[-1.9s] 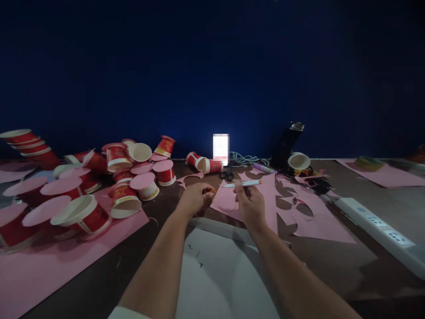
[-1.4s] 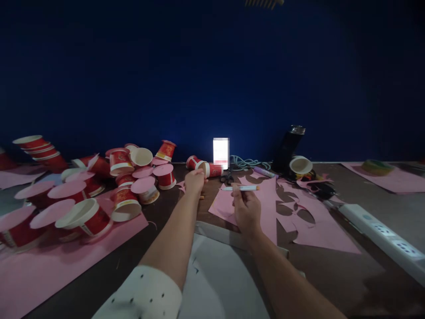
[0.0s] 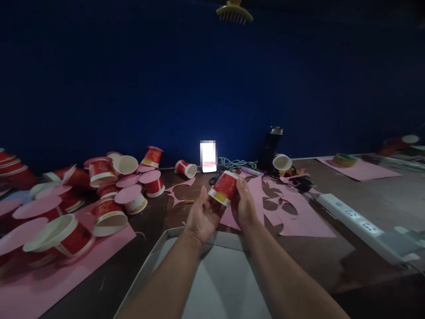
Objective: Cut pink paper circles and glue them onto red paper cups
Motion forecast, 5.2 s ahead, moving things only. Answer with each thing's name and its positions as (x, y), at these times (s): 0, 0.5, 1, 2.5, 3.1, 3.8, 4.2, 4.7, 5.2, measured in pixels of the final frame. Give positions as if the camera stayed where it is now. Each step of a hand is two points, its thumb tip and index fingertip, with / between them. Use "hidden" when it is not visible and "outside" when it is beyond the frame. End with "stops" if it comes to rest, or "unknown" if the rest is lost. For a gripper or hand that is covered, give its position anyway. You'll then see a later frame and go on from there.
white marker with orange end: (239, 184) (240, 184) (237, 190) (231, 191) (231, 192) (229, 192) stops
red paper cup: (224, 188) (205, 191) stops
left hand: (207, 187)/(221, 187) (194, 185)/(207, 182) (195, 189)/(202, 186) stops
right hand: (240, 179)/(232, 175) (233, 181)/(234, 174) (228, 190)/(225, 185) (223, 192)/(220, 185) (222, 192)/(220, 187) (221, 193)/(218, 187) (220, 193)/(218, 188) stops

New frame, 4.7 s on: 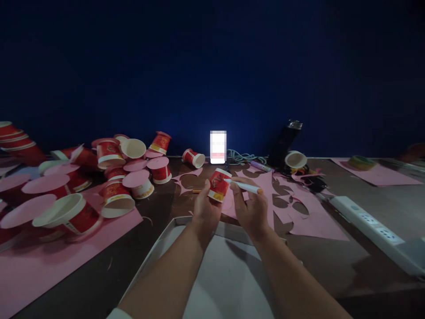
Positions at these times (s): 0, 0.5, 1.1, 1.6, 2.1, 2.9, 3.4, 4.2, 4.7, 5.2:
white marker with orange end: (244, 186) (243, 186) (242, 187) (253, 185) (244, 185) (243, 184) (243, 184) (243, 185) (242, 185) (245, 187)
right hand: (234, 185)/(231, 181) (233, 185)/(230, 182) (231, 187)/(229, 183) (243, 182)/(239, 177) (234, 184)/(232, 178) stops

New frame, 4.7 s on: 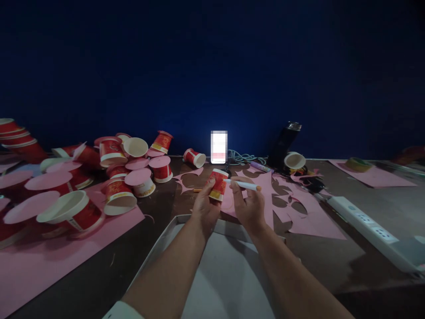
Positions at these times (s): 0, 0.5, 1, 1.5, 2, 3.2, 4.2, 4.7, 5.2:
white marker with orange end: (243, 184) (247, 186) (239, 186) (241, 186) (245, 184) (243, 185) (254, 183) (247, 183) (261, 179)
left hand: (215, 180)/(213, 178) (213, 180)/(212, 176) (217, 181)/(215, 178) (214, 180)/(213, 178) (213, 179)/(211, 177) (217, 180)/(215, 178) (215, 178)/(215, 174) (214, 174)/(224, 173) (223, 181)/(220, 176)
right hand: (234, 183)/(231, 180) (236, 185)/(233, 179) (229, 186)/(226, 182) (231, 185)/(228, 181) (236, 183)/(233, 178) (234, 183)/(231, 177) (246, 175)/(244, 173) (237, 177)/(237, 172) (251, 176)/(251, 167)

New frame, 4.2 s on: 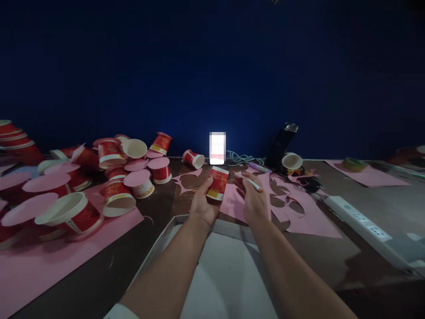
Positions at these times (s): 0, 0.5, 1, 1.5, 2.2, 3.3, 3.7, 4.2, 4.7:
left hand: (214, 179)/(214, 175) (213, 175)/(223, 174) (222, 181)/(219, 176) (222, 181)/(219, 177) (220, 181)/(217, 178) (221, 182)/(218, 178) (218, 181)/(217, 177) stops
right hand: (244, 175)/(243, 174) (235, 177)/(235, 173) (249, 176)/(249, 168) (239, 183)/(236, 174) (237, 183)/(232, 179) (239, 182)/(235, 173) (240, 181)/(237, 174) (238, 182)/(233, 179) (239, 183)/(234, 179)

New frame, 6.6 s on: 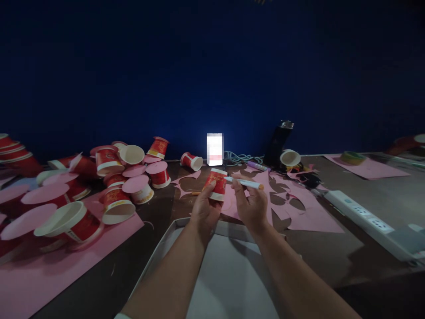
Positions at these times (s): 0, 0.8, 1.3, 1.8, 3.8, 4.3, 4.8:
red paper cup: (216, 185) (219, 187) (218, 183) (214, 179) stops
left hand: (215, 183)/(214, 179) (212, 180)/(217, 177) (222, 183)/(220, 178) (228, 188)/(228, 185) (231, 189)/(232, 188) (230, 190)/(232, 193) (233, 191)/(234, 190)
right hand: (236, 182)/(231, 178) (229, 181)/(227, 176) (242, 175)/(243, 168) (241, 183)/(238, 172) (233, 188)/(227, 184) stops

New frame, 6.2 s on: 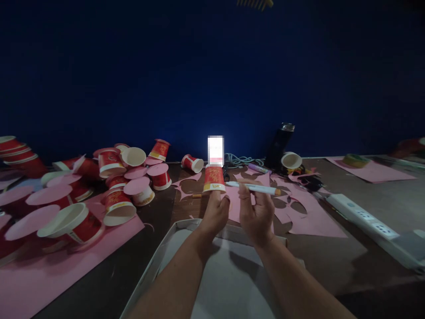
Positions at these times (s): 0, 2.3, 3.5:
left hand: (228, 195)/(229, 189) (228, 203)/(228, 178) (228, 202)/(227, 174)

